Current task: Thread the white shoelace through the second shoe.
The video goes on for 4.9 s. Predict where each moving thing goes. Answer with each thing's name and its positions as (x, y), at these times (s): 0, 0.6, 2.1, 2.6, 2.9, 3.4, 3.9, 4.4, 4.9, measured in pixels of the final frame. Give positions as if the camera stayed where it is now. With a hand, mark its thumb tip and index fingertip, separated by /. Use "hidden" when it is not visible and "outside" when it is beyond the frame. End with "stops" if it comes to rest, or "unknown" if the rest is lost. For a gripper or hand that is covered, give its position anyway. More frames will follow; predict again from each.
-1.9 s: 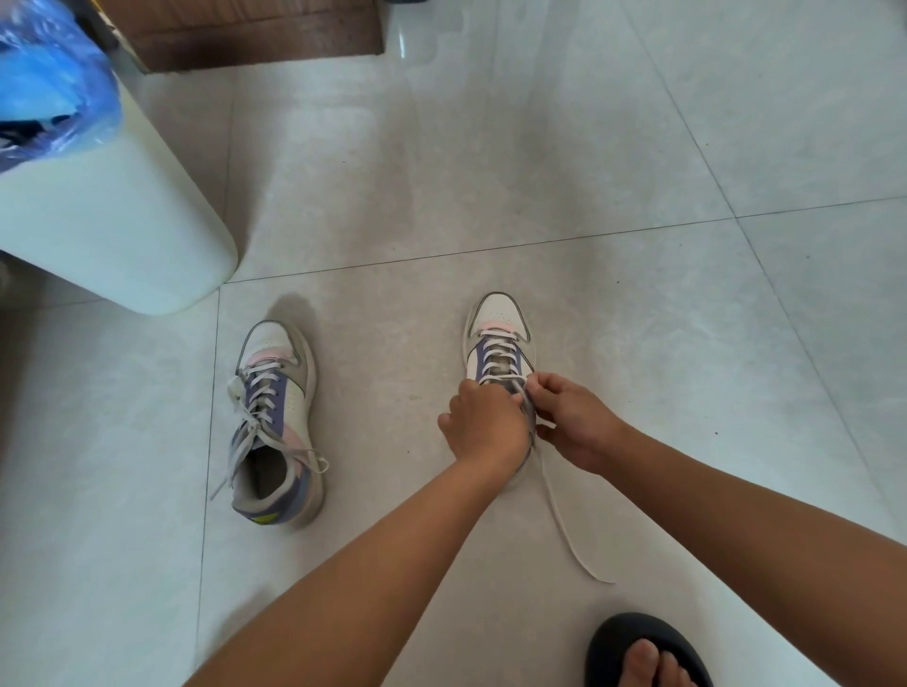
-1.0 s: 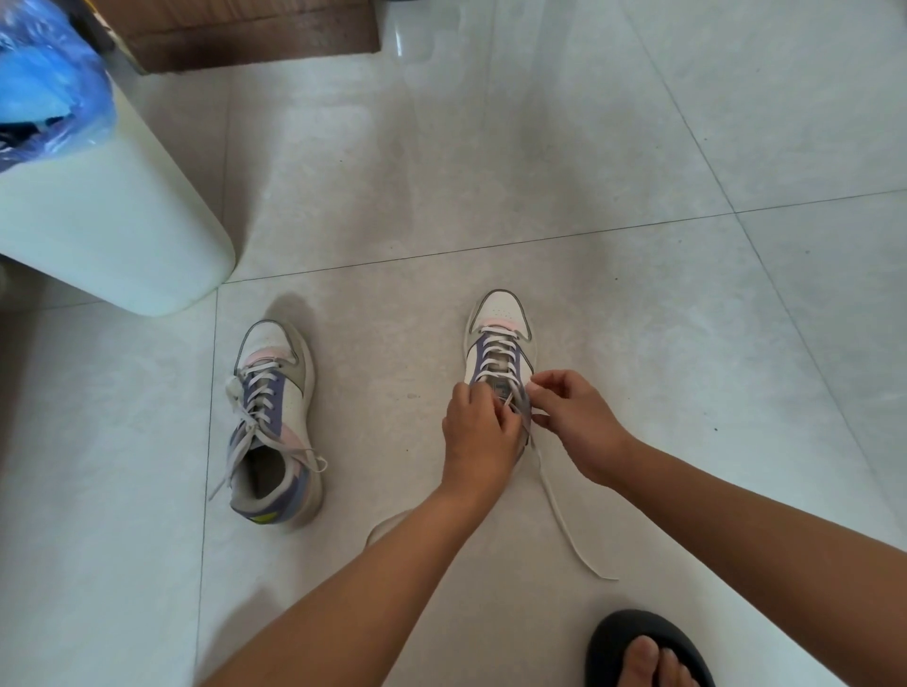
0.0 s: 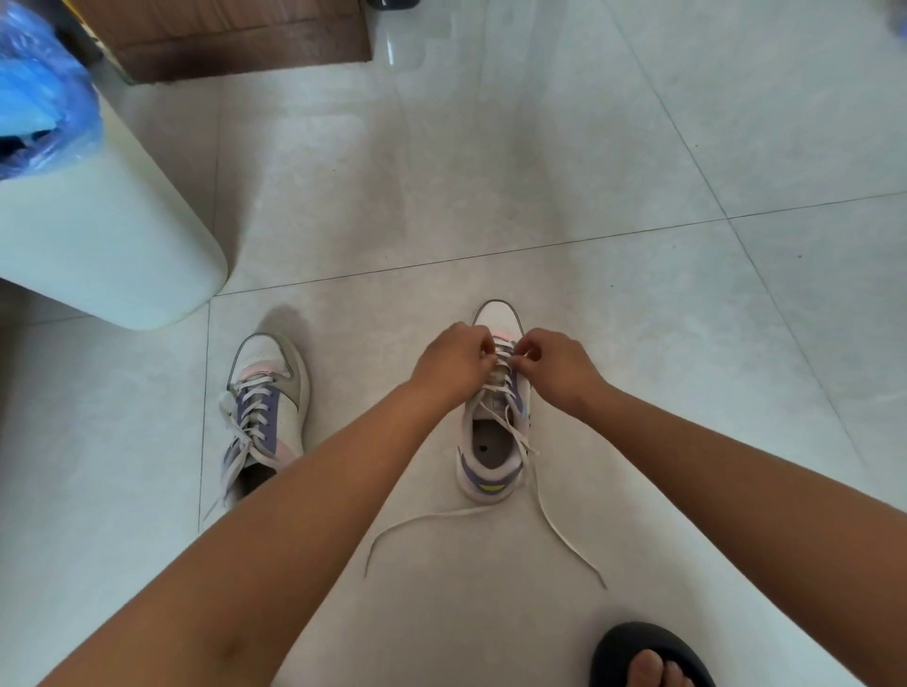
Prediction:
white and purple sneaker: (495, 404) (495, 406) (507, 421) (503, 420) stops
white shoelace: (507, 399) (505, 402) (520, 424) (507, 403) (507, 406) (505, 403) (505, 404) (505, 405) (513, 424)
left hand: (491, 348)/(487, 347) (482, 341)/(482, 342) (485, 372)/(476, 370) (474, 377)/(470, 391) (494, 369)/(484, 376) (478, 368)/(476, 384) (481, 361)/(476, 379) (492, 381)/(476, 396) (493, 393)/(497, 387)
right hand: (512, 354)/(515, 355) (502, 354)/(501, 347) (500, 376)/(518, 392) (523, 377)/(531, 397) (500, 374)/(513, 388) (517, 374)/(519, 382) (513, 373)/(517, 384) (505, 387)/(525, 401) (504, 390)/(501, 398)

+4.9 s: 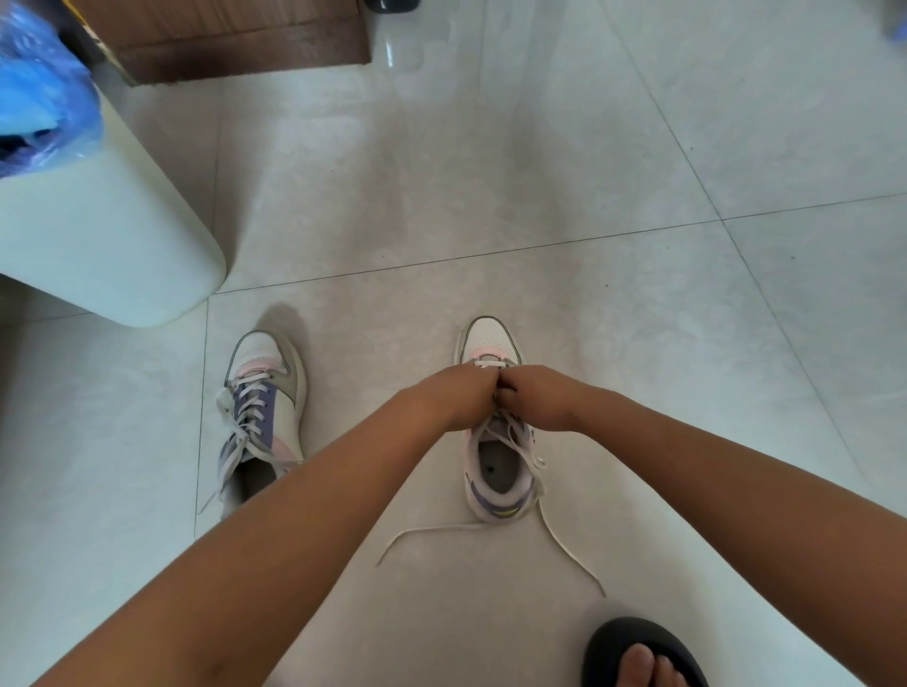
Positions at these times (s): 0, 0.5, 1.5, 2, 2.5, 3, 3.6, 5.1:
white and purple sneaker: (496, 425) (499, 435) (478, 424) (494, 429) (499, 430) (495, 431) (496, 440) (484, 443)
white shoelace: (507, 422) (501, 417) (459, 414) (496, 415) (505, 424) (499, 417) (498, 423) (482, 424)
left hand: (487, 391)/(492, 385) (486, 397)/(476, 409) (441, 403)/(435, 411) (475, 384)/(475, 385) (493, 387)/(486, 388) (485, 382)/(479, 397) (487, 394)/(479, 418) (469, 418)/(461, 431)
right hand: (498, 388)/(496, 397) (512, 399)/(524, 413) (512, 393)/(518, 406) (502, 390)/(509, 399) (497, 396)/(515, 410) (507, 393)/(515, 412) (500, 392)/(505, 409) (494, 419)/(499, 429)

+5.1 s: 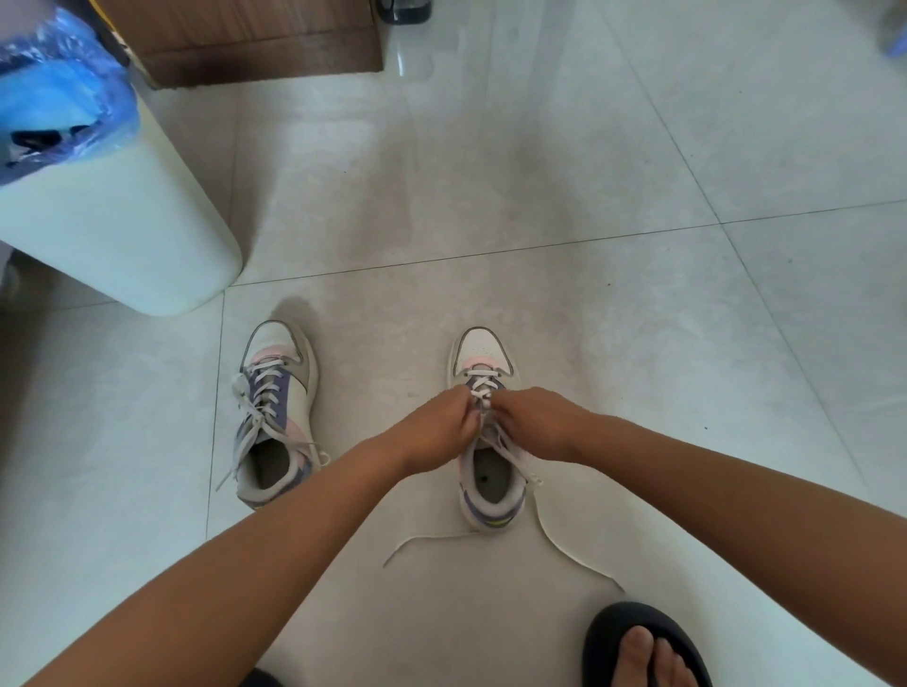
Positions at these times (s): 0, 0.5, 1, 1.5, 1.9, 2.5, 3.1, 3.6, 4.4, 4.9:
white shoelace: (486, 411) (498, 403) (501, 406) (489, 413) (499, 445) (500, 457) (488, 426) (478, 378) (479, 383) (478, 375)
left hand: (474, 404)/(466, 417) (493, 374)/(477, 385) (467, 398)/(462, 418) (477, 423)/(478, 361) (499, 456)/(500, 363) (502, 449)/(497, 367) (481, 414)/(485, 405) (438, 287)/(452, 309) (476, 371)/(488, 378) (469, 351)/(481, 365)
right hand: (498, 406)/(502, 417) (500, 380)/(515, 404) (522, 399)/(528, 402) (496, 452)/(519, 421) (503, 467)/(511, 504) (516, 521)/(521, 557) (504, 436)/(487, 468) (556, 349)/(560, 357) (475, 420)/(481, 411) (480, 374)/(470, 382)

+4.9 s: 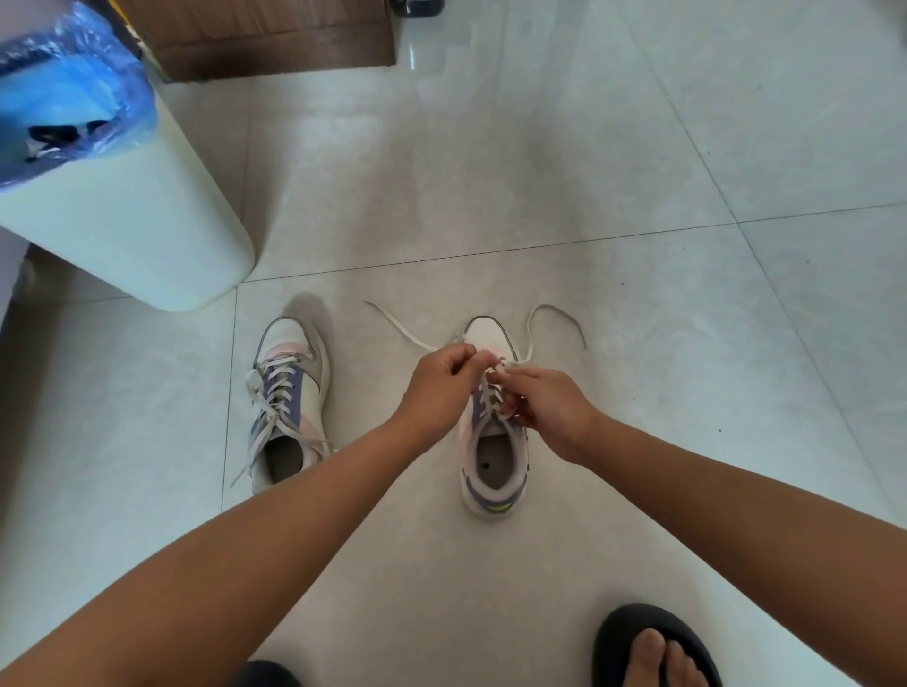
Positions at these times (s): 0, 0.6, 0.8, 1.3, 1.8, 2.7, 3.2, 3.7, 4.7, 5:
white and purple sneaker: (492, 418) (490, 412) (490, 412) (504, 411) (506, 411) (510, 411) (509, 413) stops
white shoelace: (493, 375) (490, 406) (492, 395) (500, 392) (505, 386) (513, 398) (507, 396) (507, 389) (519, 394) (514, 402)
left hand: (485, 352)/(497, 366) (444, 467)/(420, 485) (454, 410)/(456, 412) (493, 371)/(491, 386) (391, 321)/(395, 346) (465, 374)/(465, 374) (468, 364)/(470, 366) (504, 372)/(498, 372) (515, 397)/(510, 403) (478, 380)/(475, 375)
right hand: (495, 375)/(485, 383) (500, 405)/(492, 391) (508, 407)/(503, 392) (508, 386)/(520, 389) (552, 384)/(547, 389) (546, 373)/(536, 376) (524, 374)/(510, 388) (507, 370)/(503, 404) (518, 394)/(533, 393) (525, 412)/(547, 418)

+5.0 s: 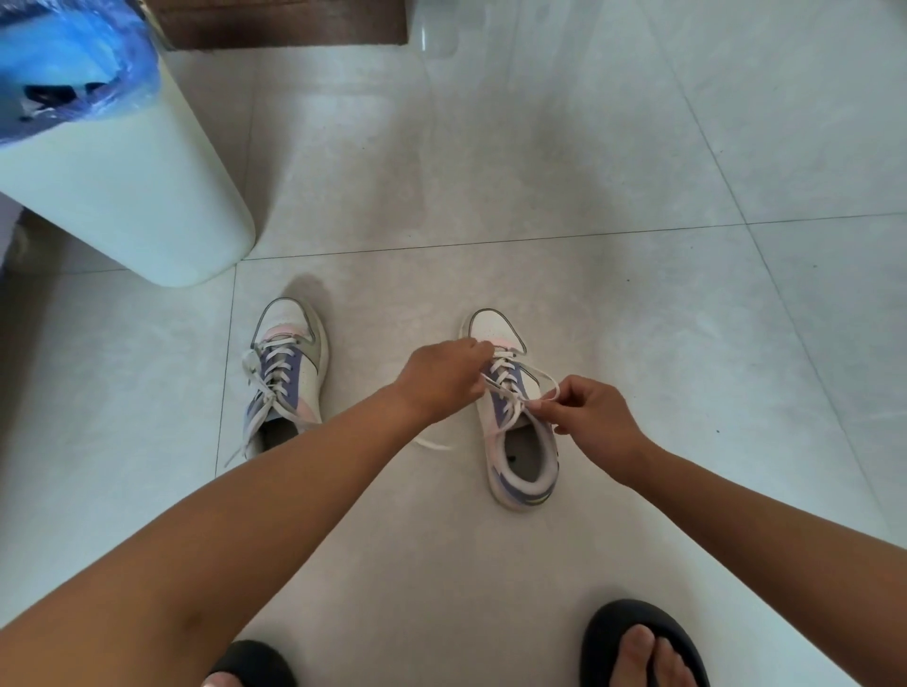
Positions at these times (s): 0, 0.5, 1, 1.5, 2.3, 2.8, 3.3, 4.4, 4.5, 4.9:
white and purple sneaker: (510, 409) (504, 411) (504, 411) (503, 415) (501, 403) (506, 409) (505, 403) (514, 394) (507, 387) (405, 373)
white and purple sneaker: (285, 388) (285, 388) (285, 388) (285, 388) (285, 388) (285, 388) (285, 388) (285, 388) (285, 388) (323, 407)
white shoelace: (514, 394) (503, 391) (503, 391) (511, 368) (503, 388) (509, 401) (509, 396) (517, 388) stops
left hand: (479, 370)/(477, 365) (436, 355)/(428, 358) (437, 359)/(427, 366) (530, 321)/(519, 331) (493, 373)/(519, 362) (484, 377)/(471, 379) (456, 348)/(444, 354) (245, 423)/(232, 372) (266, 454)/(266, 404) (327, 450)/(326, 419)
right hand: (526, 404)/(548, 411) (523, 411)/(544, 420) (536, 396)/(536, 402) (494, 378)/(481, 395) (517, 390)/(510, 394) (525, 401)/(539, 413) (537, 414)/(547, 435) (542, 510)/(504, 437) (525, 482)/(480, 429) (411, 456)/(389, 443)

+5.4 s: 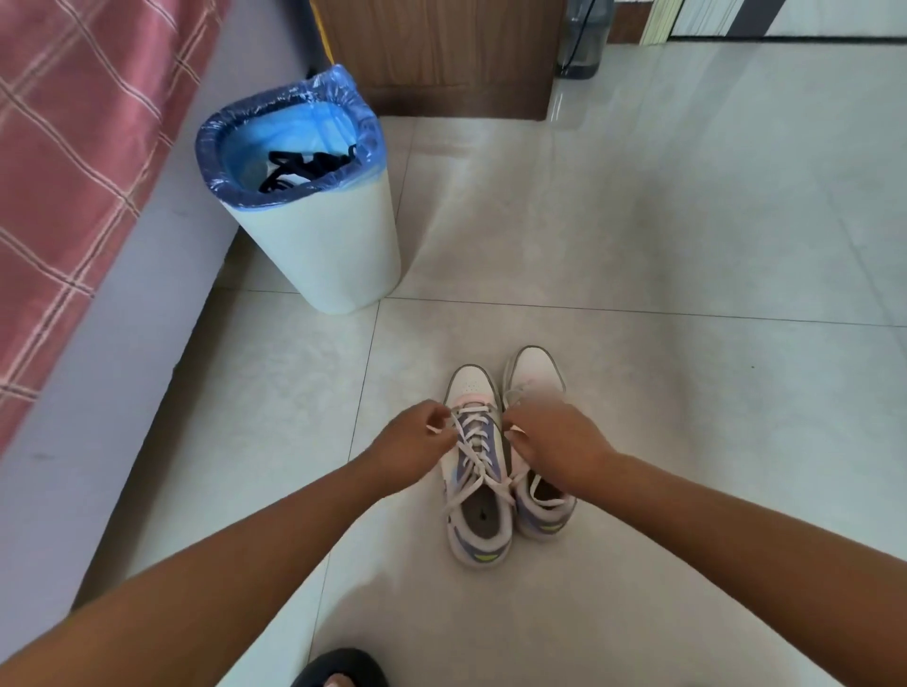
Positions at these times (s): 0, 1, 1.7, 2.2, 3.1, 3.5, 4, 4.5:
white and purple sneaker: (539, 397) (539, 397) (545, 442) (544, 443) (548, 440) (547, 443) (548, 445) (544, 435)
white shoelace: (530, 475) (544, 416) (567, 419) (574, 423) (588, 418) (587, 425) (589, 433) (573, 422)
left hand: (461, 431)/(451, 412) (499, 373)/(498, 370) (535, 381)/(527, 383) (527, 390)/(522, 398) (519, 394)/(519, 392) (528, 398)/(524, 395) (526, 396)/(523, 396) (531, 391)/(534, 386)
right hand: (506, 420)/(505, 415) (557, 391)/(557, 386) (546, 378)/(544, 379) (545, 381)/(543, 378) (548, 392)/(544, 383) (541, 393)/(537, 382) (561, 413)/(550, 407) (554, 393)/(553, 393)

